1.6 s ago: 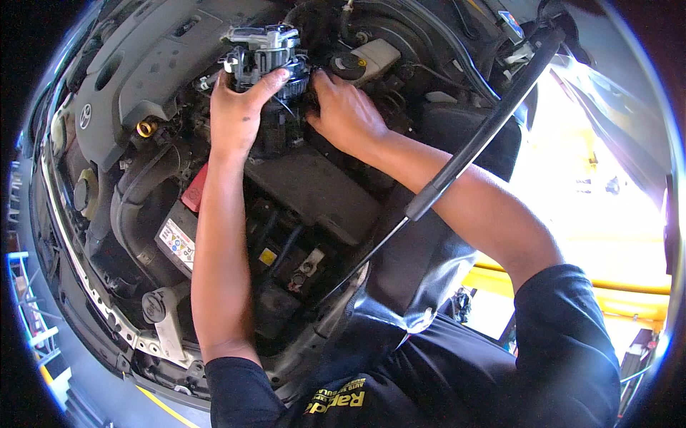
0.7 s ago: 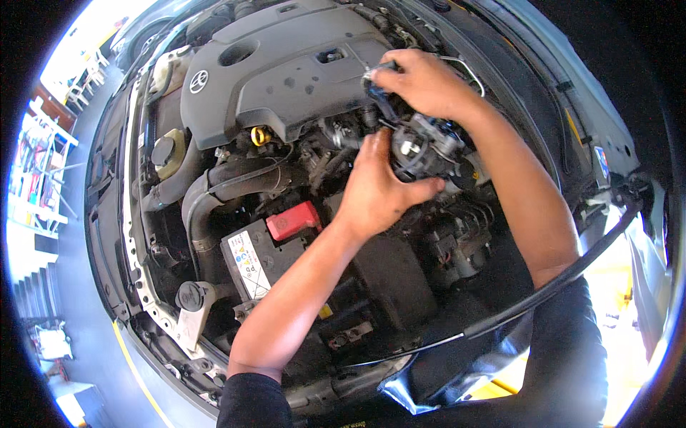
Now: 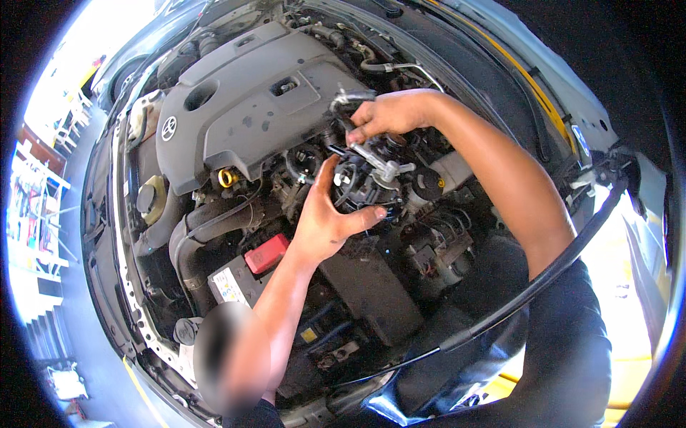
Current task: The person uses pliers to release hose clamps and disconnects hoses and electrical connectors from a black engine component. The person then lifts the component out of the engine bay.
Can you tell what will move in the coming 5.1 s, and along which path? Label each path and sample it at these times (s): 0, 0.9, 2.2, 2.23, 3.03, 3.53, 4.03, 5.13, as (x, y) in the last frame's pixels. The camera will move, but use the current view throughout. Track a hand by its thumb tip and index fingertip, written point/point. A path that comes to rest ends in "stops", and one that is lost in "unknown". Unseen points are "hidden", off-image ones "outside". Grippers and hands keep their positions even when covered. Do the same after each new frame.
black fuel filter assembly with metal top: (368, 180) (378, 189) (331, 172) (332, 171) (336, 173) (341, 165) (330, 166) (344, 166)
slip-joint pliers with dark blue handles: (316, 332) (316, 332) (316, 332) (316, 332) (316, 332) (316, 332) (313, 336) (370, 280)
black rubber hose with metal end fitting: (343, 105) (354, 72) hidden hidden hidden hidden hidden hidden
left hand: (382, 214)/(346, 158) (390, 227)/(352, 164) (337, 163)/(318, 152) (342, 164)/(320, 152) (330, 148)/(324, 141) (350, 155)/(338, 137) (327, 160)/(313, 142) (355, 192)/(318, 151)
right hand: (347, 145)/(364, 143) (351, 105)/(355, 120) (380, 179)/(372, 178) (378, 178)/(370, 179) (399, 212)/(391, 210) (347, 305)/(344, 291) (328, 321)/(320, 308) (396, 292)/(384, 283)

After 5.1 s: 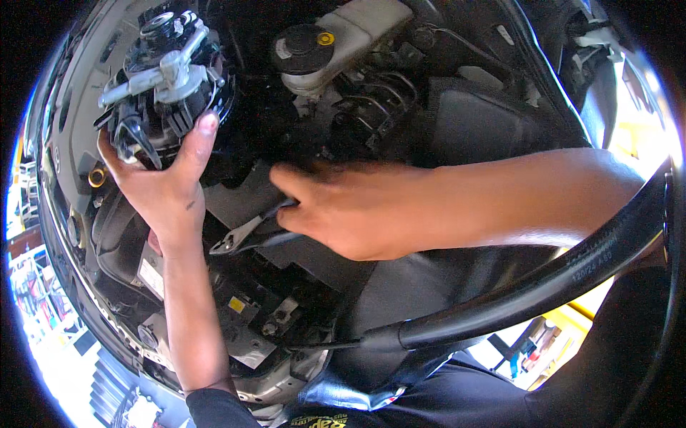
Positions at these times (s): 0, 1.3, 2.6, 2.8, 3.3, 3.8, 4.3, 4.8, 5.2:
black fuel filter assembly with metal top: (171, 91) (192, 86) (199, 113) (187, 122) (182, 135) (172, 132) (182, 154) stops
left hand: (198, 115)/(135, 97) (249, 100)/(161, 94) (127, 129)/(140, 115) (153, 94)/(163, 99) (166, 111)/(170, 110) (165, 113)/(166, 118) (188, 40)/(187, 32) (207, 70)/(191, 75) (214, 72)/(201, 68)
right hand: (318, 227)/(304, 214) (271, 45)/(250, 45) (272, 51)/(268, 53) (250, 62)/(245, 67) (242, 79)/(243, 58) (252, 72)/(242, 67) (245, 82)/(244, 67) (243, 74)/(254, 64) (244, 66)/(252, 52)

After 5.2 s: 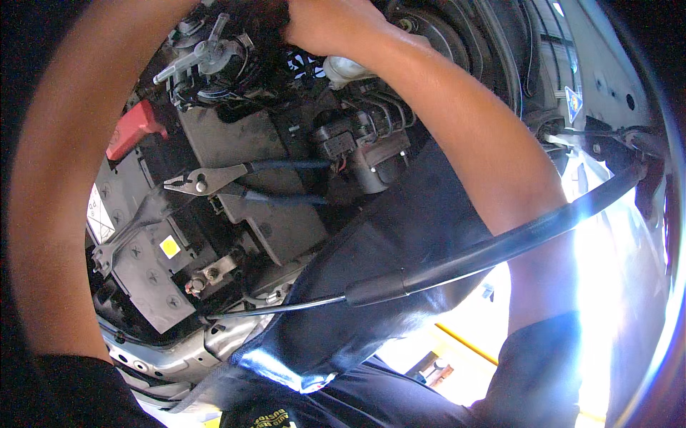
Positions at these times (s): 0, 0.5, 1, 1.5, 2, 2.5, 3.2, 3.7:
left hand: (260, 15)/(247, 5) (257, 12)/(253, 3) (245, 2)/outside (259, 15)/(255, 17) (261, 23)/(257, 24) (267, 18)/(263, 20) outside outside/(119, 415)
right hand: (298, 25)/(309, 19) (290, 18)/(299, 10) (298, 29)/(305, 20) (296, 14)/(292, 27) (281, 18)/(279, 33) outside outside (564, 231)/(569, 194)

